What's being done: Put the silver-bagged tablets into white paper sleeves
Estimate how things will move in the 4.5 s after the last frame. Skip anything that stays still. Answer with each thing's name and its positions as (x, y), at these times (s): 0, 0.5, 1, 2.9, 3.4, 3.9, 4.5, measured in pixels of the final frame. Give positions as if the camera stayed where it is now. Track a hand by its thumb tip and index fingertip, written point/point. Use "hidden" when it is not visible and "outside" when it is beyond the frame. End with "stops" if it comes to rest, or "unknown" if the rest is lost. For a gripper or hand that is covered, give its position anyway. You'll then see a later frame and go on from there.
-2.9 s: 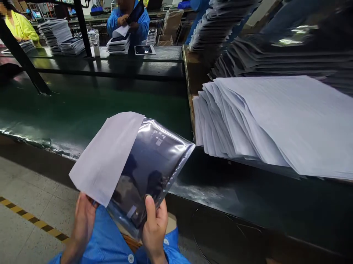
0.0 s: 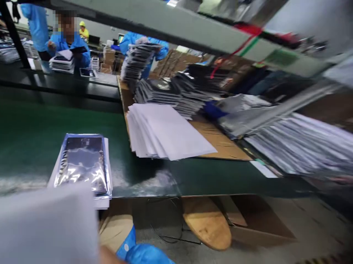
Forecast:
white paper sleeve: hidden (175, 126) (178, 135) stops
silver-bagged tablet: (83, 164) (83, 164) (83, 164) hidden hidden hidden (104, 209)
white paper sleeve: (54, 178) (54, 178) (54, 178) (49, 169) (83, 163) (70, 169) (70, 174)

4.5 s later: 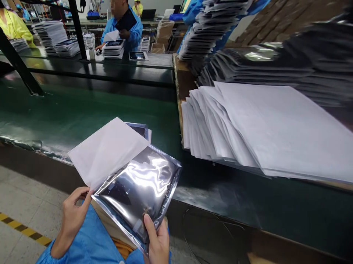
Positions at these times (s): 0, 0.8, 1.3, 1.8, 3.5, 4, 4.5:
silver-bagged tablet: (139, 192) (145, 194) (118, 213) (98, 252) hidden hidden hidden
white paper sleeve: (108, 152) (110, 159) (84, 173) (88, 204) (96, 230) (135, 209) (338, 101)
left hand: (92, 192)/(92, 191) (97, 210)/(100, 213) (72, 205)/(75, 197) (69, 216)/(72, 212) outside/(69, 253) unknown
right hand: (147, 215)/(148, 205) (139, 217)/(142, 208) (127, 254)/(123, 231) (128, 211)/(126, 206) (123, 223)/(119, 215) unknown

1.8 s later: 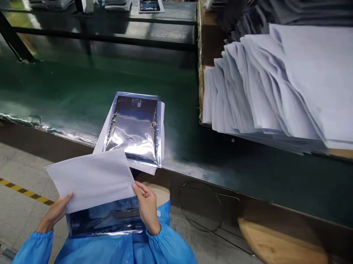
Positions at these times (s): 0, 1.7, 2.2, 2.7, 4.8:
white paper sleeve: (93, 180) (101, 201) (170, 167) (344, 83) (344, 83)
white paper sleeve: (100, 143) (100, 143) (100, 143) (100, 143) (112, 128)
left hand: (75, 190)/(77, 186) (79, 230)/(78, 219) unknown
right hand: (133, 185)/(131, 180) (128, 194)/(123, 188) unknown

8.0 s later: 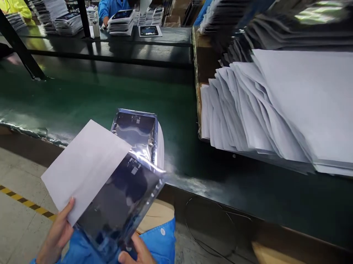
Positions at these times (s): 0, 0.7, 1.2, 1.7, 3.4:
silver-bagged tablet: (119, 205) (108, 236) hidden hidden hidden
white paper sleeve: (85, 169) (106, 194) (113, 233) (109, 217) outside
silver-bagged tablet: (135, 134) (135, 134) (135, 134) (135, 134) (130, 141)
left hand: (75, 197)/(76, 191) (85, 203)/(90, 201) (84, 244)/(90, 245) (82, 242)/(82, 233) (101, 160)/(100, 154)
right hand: (122, 253)/(120, 228) (140, 199)/(137, 197) (154, 250)/(150, 251) (136, 237)/(136, 228) (331, 188)/(311, 173)

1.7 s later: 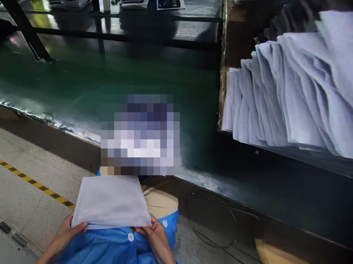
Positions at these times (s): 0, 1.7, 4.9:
white paper sleeve: (111, 202) outside outside
silver-bagged tablet: (142, 134) (136, 129) hidden
left hand: (86, 222)/(86, 214) (106, 146)/(104, 141) (106, 152)/(104, 156)
right hand: (137, 222)/(138, 214) outside unknown

